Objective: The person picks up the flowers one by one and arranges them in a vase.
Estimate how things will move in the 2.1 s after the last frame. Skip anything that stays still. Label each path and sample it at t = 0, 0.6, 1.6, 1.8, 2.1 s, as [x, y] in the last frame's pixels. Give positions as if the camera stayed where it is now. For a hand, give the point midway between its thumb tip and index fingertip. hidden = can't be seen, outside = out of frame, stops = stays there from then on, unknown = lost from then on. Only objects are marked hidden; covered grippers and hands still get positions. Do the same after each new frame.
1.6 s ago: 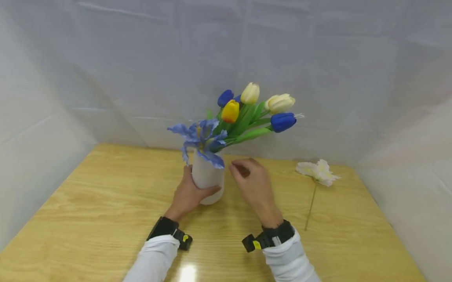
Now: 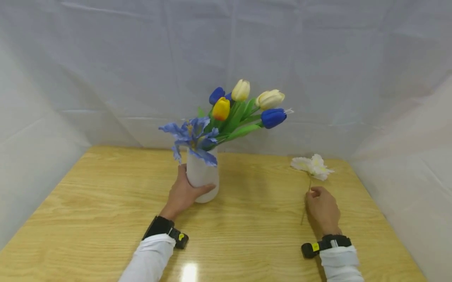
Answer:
white iris flower with stem: [312, 168] [309, 170] [332, 136] [340, 132] [347, 123]
right hand: [300, 189] [300, 197] [298, 172] [299, 170] [299, 168]

